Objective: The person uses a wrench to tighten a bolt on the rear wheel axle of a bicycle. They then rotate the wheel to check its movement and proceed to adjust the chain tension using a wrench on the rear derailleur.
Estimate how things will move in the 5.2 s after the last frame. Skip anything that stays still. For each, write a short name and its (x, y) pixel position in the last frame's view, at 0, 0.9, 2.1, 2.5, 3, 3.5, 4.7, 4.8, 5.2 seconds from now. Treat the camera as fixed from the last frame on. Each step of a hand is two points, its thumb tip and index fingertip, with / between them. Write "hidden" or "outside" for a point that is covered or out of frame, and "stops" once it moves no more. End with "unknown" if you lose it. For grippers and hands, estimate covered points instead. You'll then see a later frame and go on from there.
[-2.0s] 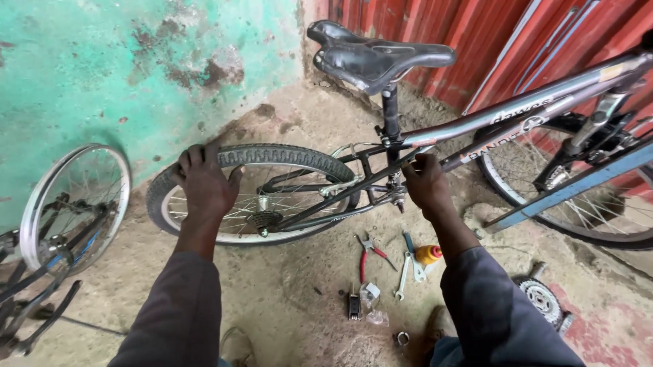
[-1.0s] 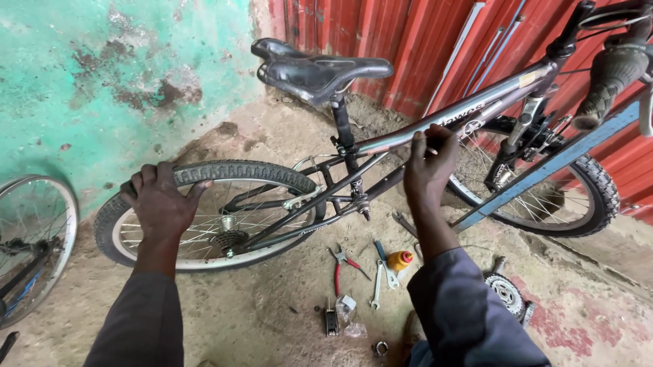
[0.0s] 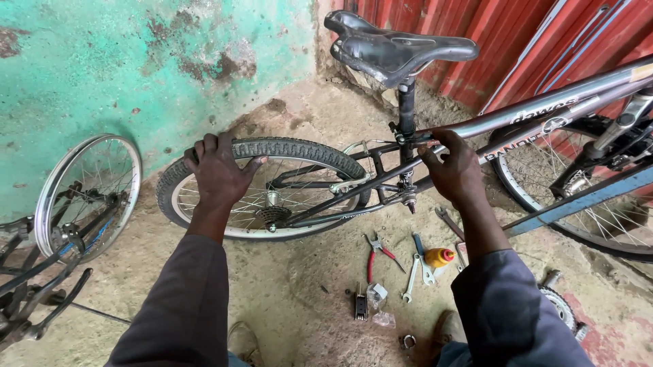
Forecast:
grey Dawes Bandit bicycle: (408, 145) (412, 141) (413, 142) (408, 145) (411, 151) (387, 155) (337, 142) (341, 138) (340, 137)
left hand: (264, 156)/(234, 140) (264, 157)/(233, 136) (262, 166)/(233, 150) (244, 168)/(213, 156) (248, 175)/(217, 165) (203, 206)/(173, 192) (291, 220)/(280, 214) (275, 235)/(259, 228) (270, 239)/(262, 243)
right hand: (421, 149)/(433, 132) (480, 129)/(492, 132) (469, 131)/(446, 139) (462, 131)/(433, 142) (468, 139)/(435, 146) (440, 139)/(413, 145) (387, 114)/(370, 128) (391, 111)/(374, 122) (387, 110)/(369, 124)

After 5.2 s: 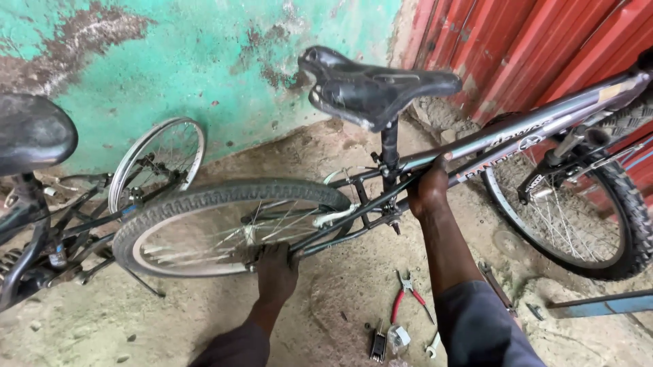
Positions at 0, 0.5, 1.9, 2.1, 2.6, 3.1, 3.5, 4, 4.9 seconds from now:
grey Dawes Bandit bicycle: (392, 168) (381, 170) (410, 160) (410, 182) (420, 183) (406, 178) (407, 166) (449, 181) (476, 196)
left hand: (299, 251)/(290, 253) (298, 258)/(284, 268) (359, 293)/(345, 296) (411, 339)/(384, 339) (323, 254)/(316, 273) (332, 254)/(324, 257) (355, 255)/(355, 269) (415, 282)/(431, 298) (436, 294)/(448, 307)
right hand: (447, 152)/(424, 161) (415, 137)/(404, 141) (399, 151)/(408, 131) (404, 160)/(406, 153) (413, 153)/(410, 154) (417, 151)/(411, 154) (431, 120)/(432, 129) (484, 134)/(474, 153) (522, 154)/(503, 175)

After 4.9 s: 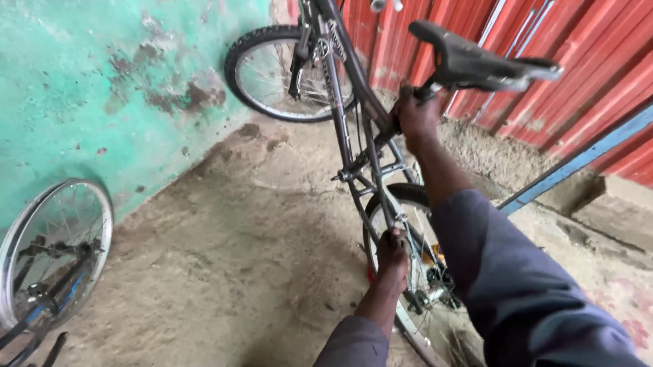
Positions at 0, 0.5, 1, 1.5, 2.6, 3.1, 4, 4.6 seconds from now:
grey Dawes Bandit bicycle: (388, 133) (388, 128) (389, 120) (411, 123) (412, 143) (399, 161) (397, 164) (389, 146)
left hand: (393, 229)/(406, 235) (392, 222)/(413, 237) (417, 207)/(442, 222) (423, 210)/(442, 225) (343, 120)/(358, 135) (313, 147)/(334, 154) (272, 132)/(295, 136) (276, 126)/(289, 135)
right hand: (405, 83)/(400, 105) (412, 71)/(407, 94) (394, 64)/(395, 91) (430, 76)/(430, 94) (439, 84)/(433, 109) (425, 123)/(422, 132) (427, 100)/(427, 121) (424, 79)/(418, 90)

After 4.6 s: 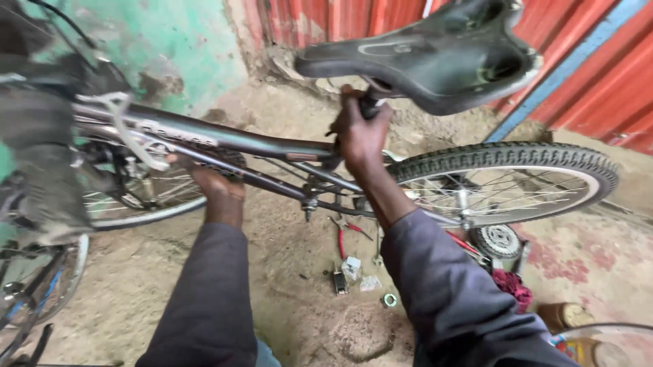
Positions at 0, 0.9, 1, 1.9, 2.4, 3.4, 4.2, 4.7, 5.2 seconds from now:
grey Dawes Bandit bicycle: (330, 157) (342, 156) (345, 153) (347, 143) (339, 116) (316, 110) (336, 122) (337, 127) (341, 114)
left hand: (186, 150)/(212, 150) (128, 172)/(158, 149) (119, 175)/(148, 151) (189, 123)/(220, 113) (213, 154)/(226, 163) (235, 167)/(249, 173) (196, 124)/(218, 123) (175, 137)/(213, 140) (192, 128)/(218, 135)
right hand: (350, 90)/(343, 106) (378, 91)/(380, 111) (385, 91)/(382, 119) (380, 76)/(369, 109) (358, 30)/(361, 54) (389, 108)/(405, 98) (351, 168)/(382, 139) (364, 168)/(384, 148) (371, 169)/(391, 157)

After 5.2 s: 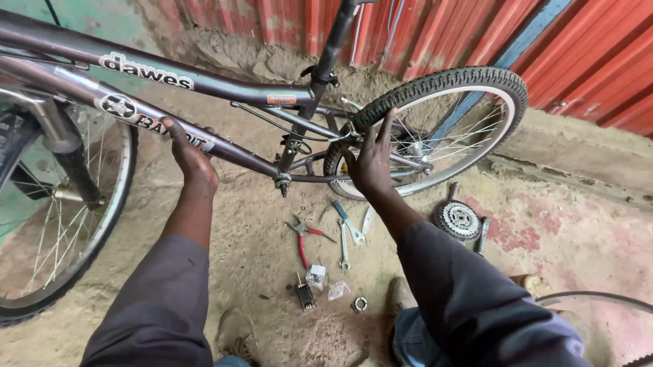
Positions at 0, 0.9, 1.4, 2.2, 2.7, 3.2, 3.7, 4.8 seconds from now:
grey Dawes Bandit bicycle: (309, 100) (300, 104) (300, 103) (302, 100) (291, 94) stops
small plastic bag with white label: (316, 276) (316, 276) (316, 276) (316, 276) (316, 276) (316, 276) (316, 276) (314, 171)
left hand: (163, 118)/(188, 128) (211, 144)/(224, 153) (291, 209)/(288, 215) (277, 194)/(289, 205) (300, 247)/(297, 256) (277, 262)/(276, 265) (291, 287)/(291, 281) (311, 176)/(303, 159)
right hand: (342, 147)/(359, 133) (362, 156)/(387, 149) (362, 157)/(387, 149) (370, 154)/(389, 145) (354, 251)/(358, 252) (387, 251)/(384, 252) (334, 283)/(332, 274) (321, 177)/(327, 168)

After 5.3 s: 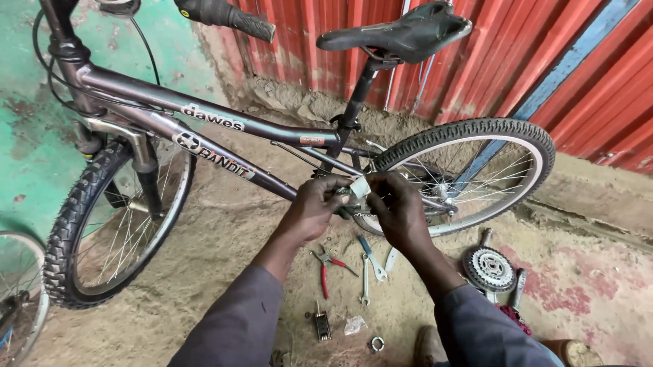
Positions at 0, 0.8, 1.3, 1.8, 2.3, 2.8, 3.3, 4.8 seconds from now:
small plastic bag with white label: (358, 190) (340, 221) (388, 323) stops
small black metal bike part with bolt: (350, 199) (380, 172) (361, 187) (359, 187) (360, 181) stops
left hand: (336, 199)/(342, 184) (334, 205)/(334, 212) (360, 189)/(358, 179) (366, 196)/(363, 181) (362, 184)/(360, 171) (360, 190)/(360, 175) (369, 187)/(367, 173) (365, 190)/(361, 176)
right hand: (370, 197)/(370, 182) (390, 175)/(386, 170) (379, 179)/(375, 185) (372, 187)/(373, 202) (372, 187)/(372, 191) (372, 195)/(373, 190) (377, 187)/(380, 182) (377, 189)/(377, 187)

